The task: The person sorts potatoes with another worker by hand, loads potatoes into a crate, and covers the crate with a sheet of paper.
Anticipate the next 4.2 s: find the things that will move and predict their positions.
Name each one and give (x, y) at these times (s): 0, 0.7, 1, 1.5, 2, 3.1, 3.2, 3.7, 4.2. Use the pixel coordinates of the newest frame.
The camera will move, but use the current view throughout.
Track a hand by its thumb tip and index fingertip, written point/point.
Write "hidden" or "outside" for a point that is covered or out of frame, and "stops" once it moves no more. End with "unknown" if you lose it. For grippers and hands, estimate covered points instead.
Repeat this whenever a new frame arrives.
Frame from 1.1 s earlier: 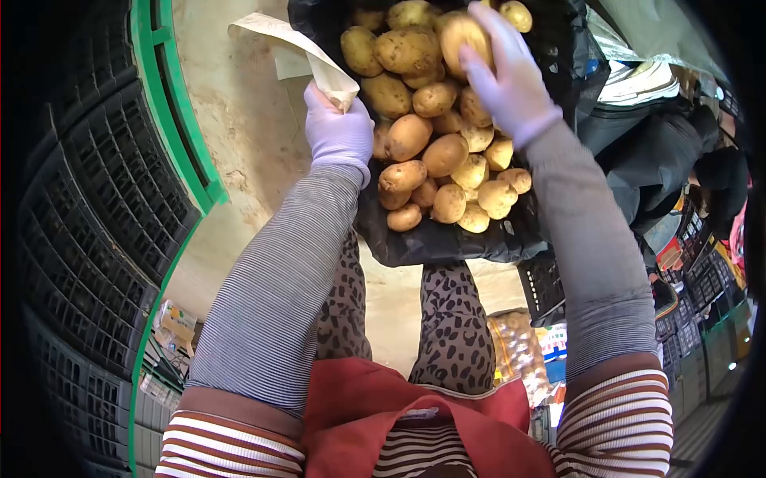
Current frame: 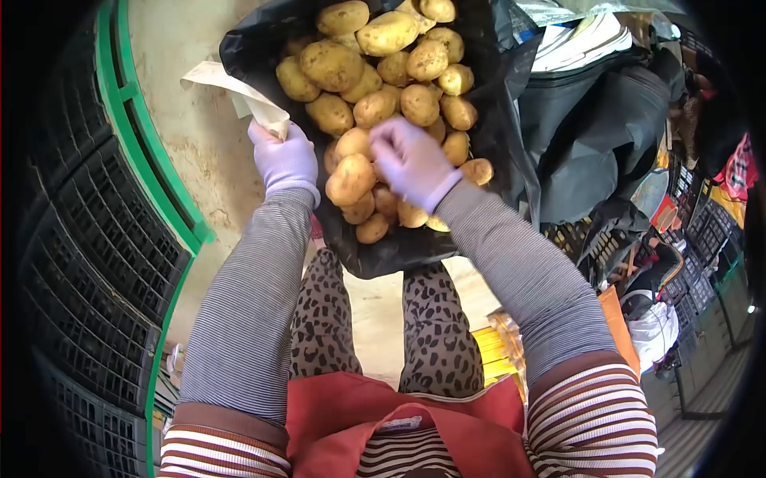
white sheet of paper: (239, 91) (240, 94) (239, 94) (379, 150) (428, 126) stops
left hand: (290, 120)/(269, 114) (290, 121)/(270, 119) (291, 121)/(274, 119) (464, 271)/(457, 207) unknown
right hand: (363, 166)/(367, 141) (423, 37)/(444, 9) (372, 188)/(358, 156) (504, 350)/(507, 323) outside/(595, 438) unknown

